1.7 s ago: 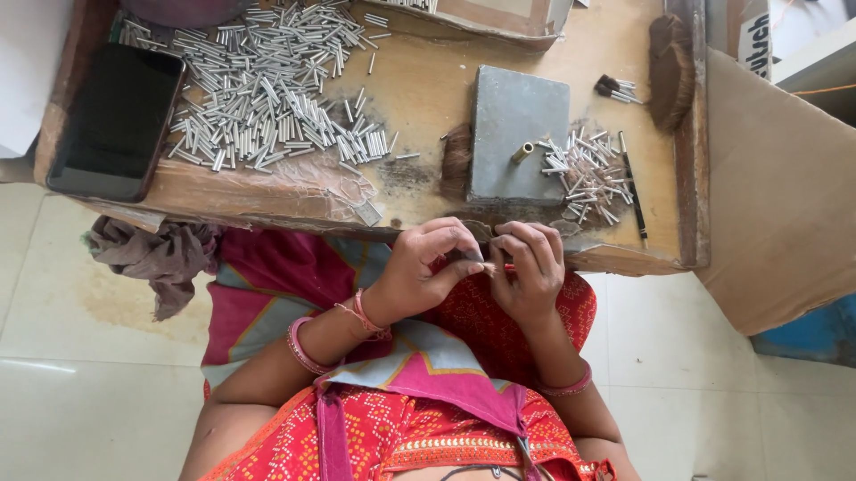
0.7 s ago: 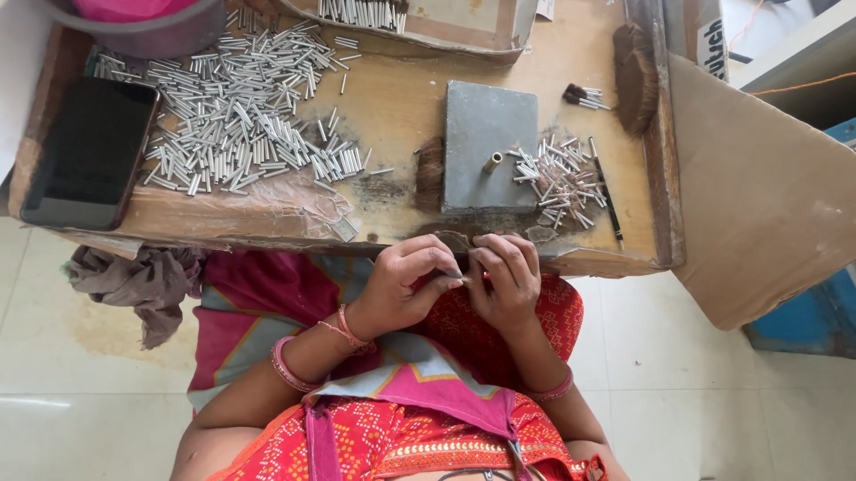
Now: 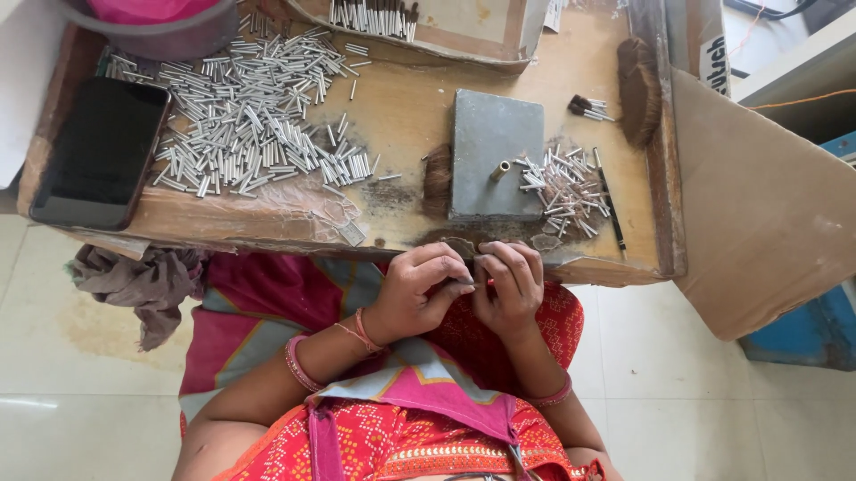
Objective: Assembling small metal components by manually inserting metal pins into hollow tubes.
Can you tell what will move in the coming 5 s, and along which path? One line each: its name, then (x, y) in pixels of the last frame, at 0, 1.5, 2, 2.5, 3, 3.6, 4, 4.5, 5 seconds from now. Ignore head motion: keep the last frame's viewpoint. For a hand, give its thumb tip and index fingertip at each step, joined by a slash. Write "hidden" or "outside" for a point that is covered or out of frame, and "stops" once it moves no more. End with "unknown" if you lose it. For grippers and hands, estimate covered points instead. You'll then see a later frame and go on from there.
small tuft of brown bristles: (475, 283) hidden hidden (479, 272) (485, 274) (494, 235) (493, 226) hidden hidden
left hand: (467, 285)/(462, 278) (466, 285)/(467, 276) (465, 286)/(465, 280) (468, 281)/(465, 275) (480, 275)/(476, 275) (381, 173)/(384, 162) (418, 225)/(432, 208) (472, 272)/(478, 261) (478, 312)/(486, 290)
right hand: (479, 261)/(483, 255) (481, 261)/(480, 252) (478, 262)/(480, 255) (481, 273)/(483, 246) (481, 281)/(492, 273) (505, 232)/(512, 231) (502, 227)/(504, 225) (503, 263)/(495, 258) (498, 304)/(488, 286)

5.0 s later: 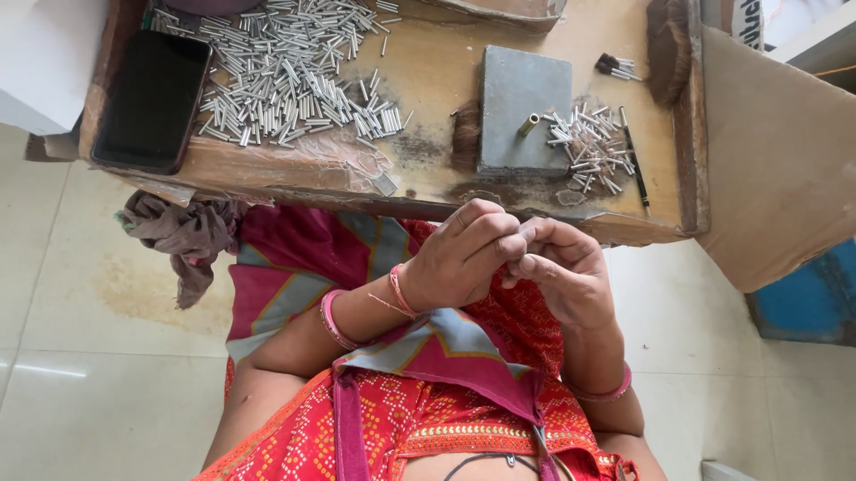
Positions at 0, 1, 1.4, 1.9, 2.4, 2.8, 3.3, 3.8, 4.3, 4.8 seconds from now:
small tuft of brown bristles: hidden (529, 239) (526, 241) (524, 247) (527, 249) (527, 252) (526, 260) stops
left hand: (514, 259)/(524, 233) (513, 240)/(502, 232) (519, 243)/(510, 236) (524, 243)/(516, 236) (524, 245)/(516, 238) (520, 246)/(510, 241) (513, 245)/(507, 239) stops
right hand: (530, 257)/(521, 239) (544, 245)/(543, 241) (533, 244)/(534, 235) (529, 249)/(531, 242) (532, 251)/(532, 243) (528, 252)/(531, 243) (527, 260)/(526, 248) stops

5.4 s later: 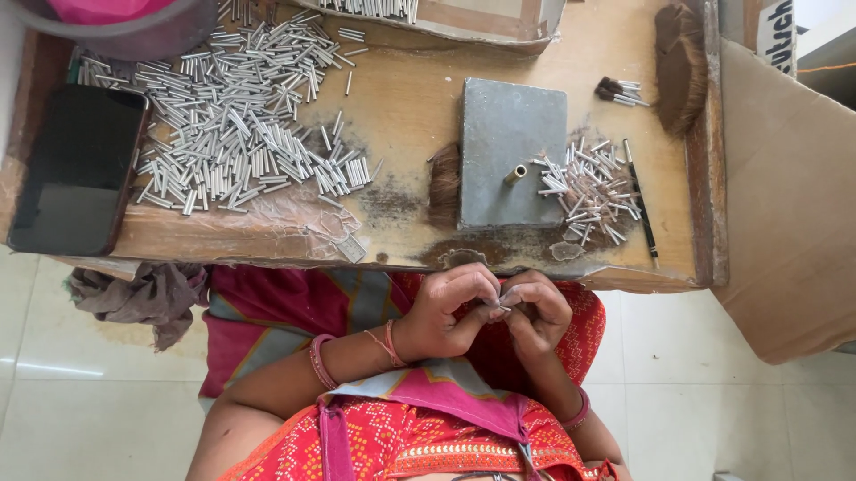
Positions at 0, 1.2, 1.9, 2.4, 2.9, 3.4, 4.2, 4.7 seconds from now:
small silver tube: (503, 309) (500, 316) hidden hidden hidden (510, 276) (505, 271) (504, 266)
left hand: (494, 308)/(489, 304) (494, 316)/(488, 309) (493, 289)/(497, 282) (501, 314)/(510, 294) (491, 300)/(506, 295) (505, 285)/(490, 277) (502, 281)/(492, 272) (501, 275)/(491, 272)
right hand: (511, 309)/(509, 300) (507, 319)/(507, 308) (521, 297)/(518, 289) (521, 297)/(517, 286) (521, 292)/(521, 279) (533, 283)/(535, 279) (520, 281)/(523, 273) (522, 276)/(522, 268)

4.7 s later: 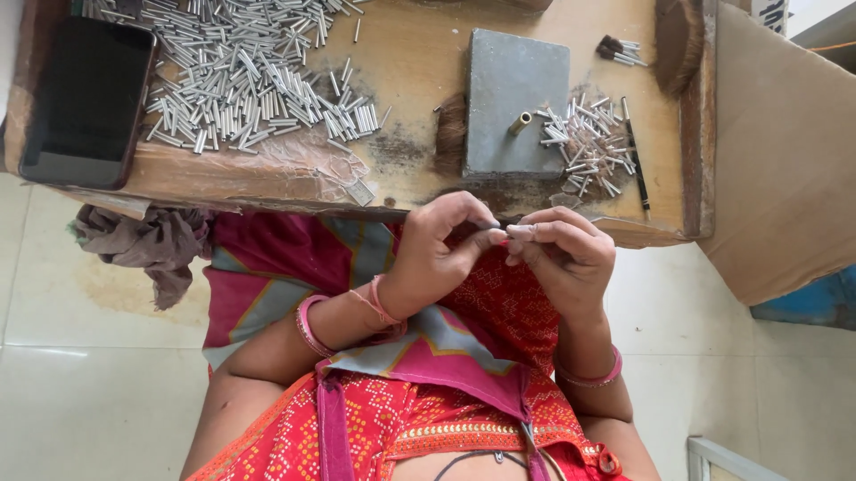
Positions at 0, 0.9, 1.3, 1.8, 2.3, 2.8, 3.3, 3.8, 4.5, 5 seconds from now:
small silver tube: (500, 231) (388, 154) (388, 154) (388, 154) (388, 154) (388, 154) (388, 154) (388, 154) (388, 154) hidden
small tuft of brown bristles: (508, 234) (521, 228) (551, 166) (543, 135) (538, 134) (551, 137) (563, 140) (575, 143) (538, 222) (566, 202)
brass cylinder: (519, 123) (519, 123) (519, 123) (532, 144) (526, 140) (531, 137) (529, 136) (534, 136) (543, 136) (543, 136)
left hand: (498, 237)/(490, 234) (508, 219)/(507, 220) (533, 131)/(535, 92) (536, 153)/(531, 134) (532, 147)/(527, 128) (533, 147)/(525, 130) (534, 147)/(525, 130) (548, 166)/(551, 116) (535, 229)/(525, 225) (385, 157)/(396, 152)
right hand: (518, 238)/(518, 229) (507, 233)/(529, 215) (563, 161)/(560, 158) (553, 131)/(554, 125) (547, 144)/(550, 112) (544, 147)/(556, 111) (547, 143)/(548, 112) (596, 129)/(597, 127) (537, 239)/(554, 219) (577, 190)/(579, 186)

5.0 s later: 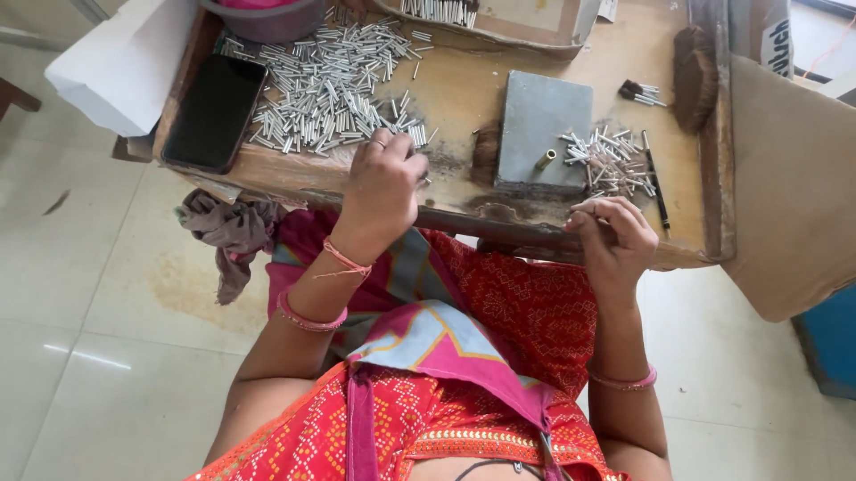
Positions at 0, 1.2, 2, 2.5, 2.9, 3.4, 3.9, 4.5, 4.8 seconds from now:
small silver tube: hidden hidden (533, 232) (535, 240) (546, 247) (547, 251) (545, 255) (540, 257) (517, 233)
small tuft of brown bristles: (568, 220) hidden (543, 235) (541, 242) (551, 249) (552, 253) (553, 257) (538, 241) (531, 234)
left hand: (409, 180)/(419, 176) (531, 240)/(542, 219) (530, 234)/(517, 229) (532, 247)/(522, 240) (538, 246)/(530, 245) (542, 247)/(531, 252) (544, 258)/(529, 251) (527, 260)/(530, 256) (513, 234)/(505, 230)
right hand: (578, 210)/(580, 207) (552, 235)/(544, 222) (555, 235)/(555, 228) (547, 243)/(549, 232) (553, 246)/(562, 238) (549, 252)/(560, 244) (552, 256)/(563, 254) (546, 263)/(551, 257) (581, 257)/(586, 253)

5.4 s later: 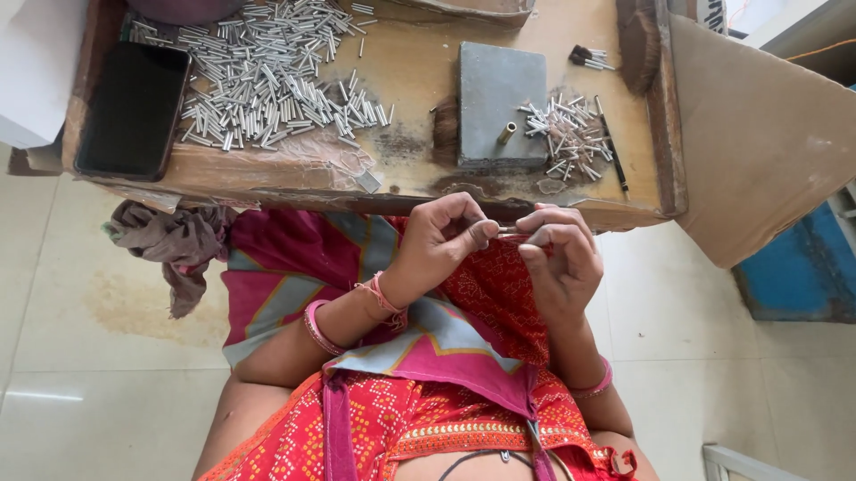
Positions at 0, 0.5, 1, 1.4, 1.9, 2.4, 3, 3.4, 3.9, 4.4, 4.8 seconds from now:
small silver tube: (503, 230) (498, 233) (506, 240) (510, 244) (510, 247) (506, 245) (487, 237) (486, 228) (487, 225) (498, 229) (501, 228)
left hand: (494, 226)/(482, 234) (497, 234)/(485, 240) (504, 245)/(490, 246) (506, 243)/(491, 255) (508, 251)/(490, 254) (505, 254)/(489, 251) (499, 240)/(482, 240) (494, 231)/(478, 232) (488, 226)/(479, 229) (496, 235)/(486, 233) (500, 235)/(490, 235)
right hand: (516, 245)/(532, 237) (504, 239)/(511, 233) (512, 242)/(521, 238) (514, 249)/(525, 243) (506, 257)/(516, 249) (512, 256)/(519, 248) (492, 250)/(495, 241) (489, 239)/(490, 234) (486, 242)/(486, 239) (504, 239)/(509, 232) (510, 232)/(514, 226)

